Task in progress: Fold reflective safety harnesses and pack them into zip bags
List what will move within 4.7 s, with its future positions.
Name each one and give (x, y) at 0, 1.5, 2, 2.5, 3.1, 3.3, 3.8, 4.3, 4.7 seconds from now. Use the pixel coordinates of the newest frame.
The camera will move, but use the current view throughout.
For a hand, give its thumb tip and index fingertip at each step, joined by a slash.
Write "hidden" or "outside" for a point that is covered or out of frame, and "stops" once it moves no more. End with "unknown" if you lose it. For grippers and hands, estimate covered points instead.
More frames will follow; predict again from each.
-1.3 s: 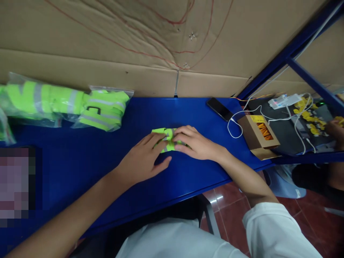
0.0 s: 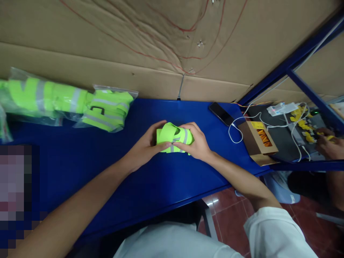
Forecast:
neon yellow reflective safety harness: (174, 138) (180, 151) (181, 145) (186, 138) (184, 147) (179, 151) (180, 154) (180, 159) (181, 165)
clear zip bag with red seal: hidden outside (65, 160) (111, 164) (145, 149) (139, 155) (134, 158) (137, 163) (132, 164)
left hand: (172, 144)/(166, 124) (174, 158)/(169, 122) unknown
right hand: (172, 145)/(177, 130) (173, 153)/(183, 151) (175, 147)/(180, 143) (181, 137)/(184, 136) (177, 147)/(188, 147) (173, 152)/(184, 151) (174, 155)/(187, 154) (171, 160)/(183, 156) (174, 162)/(178, 160)

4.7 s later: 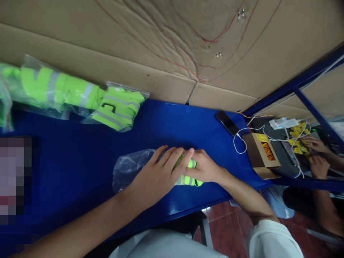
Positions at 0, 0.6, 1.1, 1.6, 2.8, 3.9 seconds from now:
neon yellow reflective safety harness: (187, 171) (182, 164) (183, 168) (184, 165) (159, 158) (142, 159)
clear zip bag with red seal: (144, 168) (144, 158) (151, 165) (147, 166) (145, 159) (136, 161)
left hand: (173, 167)/(190, 152) (172, 158)/(182, 142) (176, 163)/(184, 150) (178, 168)/(183, 151) (178, 164)/(187, 143) (173, 163)/(189, 142)
right hand: (180, 168)/(184, 166) (178, 167)/(177, 150) (178, 173)/(180, 156) (183, 165)/(190, 146) (179, 169)/(178, 148) (177, 172)/(169, 162)

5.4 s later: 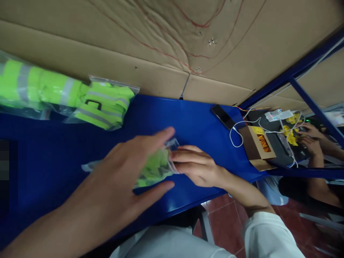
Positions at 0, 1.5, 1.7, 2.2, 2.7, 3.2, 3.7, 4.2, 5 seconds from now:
neon yellow reflective safety harness: (149, 167) (149, 197) (148, 204) (150, 191) (152, 184) (153, 185) (153, 184) (155, 186) (158, 194)
clear zip bag with red seal: (146, 167) (148, 192) (148, 199) (151, 184) (153, 178) (154, 178) (154, 177) (156, 181) (158, 187)
left hand: (169, 172)/(169, 130) (169, 169)/(165, 155) (174, 170)/(170, 157) (166, 156)/(164, 148) (159, 148)/(160, 149) (161, 148)/(163, 148) (158, 147)/(162, 148) (164, 152)/(167, 151) (168, 158)/(172, 157)
right hand: (183, 173)/(170, 176) (175, 180)/(166, 167) (172, 184)/(166, 183) (177, 166)/(174, 151) (180, 153)/(181, 153) (182, 153)/(186, 155) (181, 153)/(182, 152) (181, 155)/(182, 156) (178, 161)/(181, 161)

